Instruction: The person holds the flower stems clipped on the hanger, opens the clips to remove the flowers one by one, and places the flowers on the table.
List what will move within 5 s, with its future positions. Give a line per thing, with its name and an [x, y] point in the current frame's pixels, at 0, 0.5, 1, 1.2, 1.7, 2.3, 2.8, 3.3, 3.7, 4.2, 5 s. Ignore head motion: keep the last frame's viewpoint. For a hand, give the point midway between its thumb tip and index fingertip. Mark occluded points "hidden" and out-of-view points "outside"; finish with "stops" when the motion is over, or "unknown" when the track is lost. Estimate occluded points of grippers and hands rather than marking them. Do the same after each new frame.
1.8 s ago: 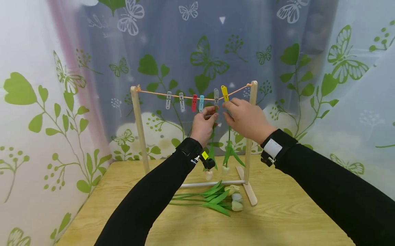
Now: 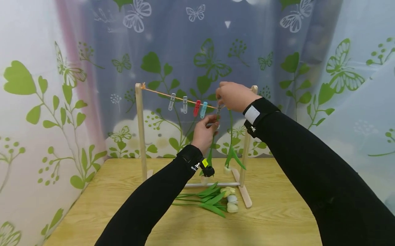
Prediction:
pale pink tulip: [211, 149] [207, 151] [206, 152] [206, 153] [205, 147] [214, 142] [212, 137] [216, 134] [216, 132] [214, 135] [216, 138]
gray clothespin: [218, 107] [218, 105] [218, 103] [218, 100] stops
left hand: [218, 120] [216, 123] [215, 123] [213, 122] [207, 114] [209, 111] [203, 111] [189, 114] [179, 123] [172, 133] [177, 140]
right hand: [218, 104] [219, 104] [219, 103] [218, 101] [218, 103] [211, 133] [210, 139] [214, 135] [219, 133] [220, 134] [221, 137]

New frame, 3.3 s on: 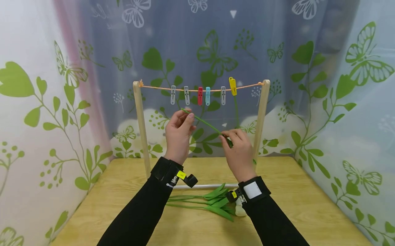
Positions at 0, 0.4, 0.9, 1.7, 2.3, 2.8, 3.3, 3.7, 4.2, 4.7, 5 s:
pale pink tulip: [222, 134] [221, 132] [220, 135] [222, 138] [217, 142] [215, 144] [215, 146] [214, 147] [214, 151] [211, 155] [211, 156]
left hand: [192, 113] [182, 123] [175, 133] [180, 140] [183, 142] [186, 146] [188, 146] [186, 147] [187, 153] [184, 154] [185, 157]
right hand: [220, 135] [225, 133] [226, 134] [227, 137] [220, 140] [217, 144] [218, 143] [217, 145] [217, 150] [215, 152] [213, 154]

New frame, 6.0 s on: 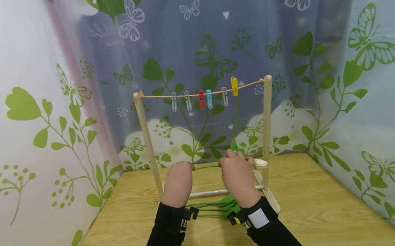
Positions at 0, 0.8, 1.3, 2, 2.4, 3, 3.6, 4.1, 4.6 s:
pale pink tulip: [217, 166] [217, 170] [217, 172] [217, 176] [217, 177] [218, 180] [218, 181] [218, 184] [217, 186]
left hand: [192, 169] [194, 172] [194, 176] [194, 179] [194, 179] [195, 181] [195, 182] stops
right hand: [220, 162] [222, 168] [223, 171] [224, 175] [224, 177] [223, 177] [223, 178] [223, 180] [223, 181]

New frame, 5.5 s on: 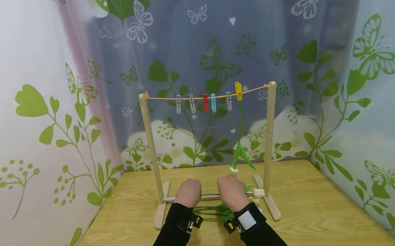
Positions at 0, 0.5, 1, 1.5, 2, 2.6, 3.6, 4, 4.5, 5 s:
pale pink tulip: [218, 195] [218, 196] [218, 197] [218, 199] [217, 200] [217, 203] [216, 205] stops
left hand: [196, 189] [197, 191] [197, 192] [197, 193] [197, 195] [198, 200] stops
right hand: [223, 187] [222, 188] [222, 190] [222, 191] [221, 192] [221, 193] [219, 196] stops

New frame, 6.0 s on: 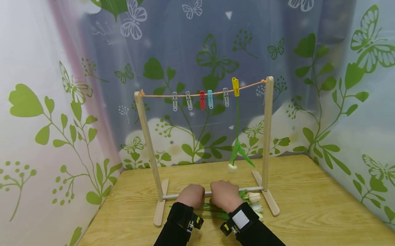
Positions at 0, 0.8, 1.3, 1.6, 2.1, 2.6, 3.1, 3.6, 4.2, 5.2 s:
left hand: [201, 199] [208, 194] [213, 195] [211, 181] [216, 154] [225, 140] [226, 122] [230, 111] [233, 105] [237, 101]
right hand: [213, 195] [211, 194] [213, 192] [214, 193] [213, 193] [211, 195] [210, 196] [207, 199] [207, 200] [204, 204]

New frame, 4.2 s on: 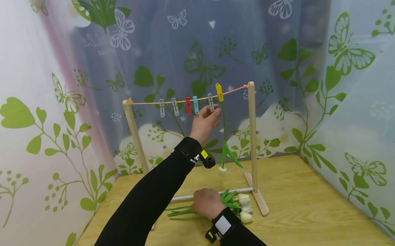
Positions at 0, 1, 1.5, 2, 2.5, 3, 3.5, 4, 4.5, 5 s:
white tulip: [225, 139] [225, 139] [227, 140] [225, 143] [226, 146] [225, 147] [226, 148] [226, 148] [224, 150] [223, 153]
left hand: [219, 109] [223, 105] [224, 105] [223, 107] [224, 111] [223, 113] [224, 113] [223, 115] stops
right hand: [198, 202] [195, 205] [193, 204] [192, 206] [192, 207] [191, 204] [198, 203] [204, 194] [215, 180] [231, 160]

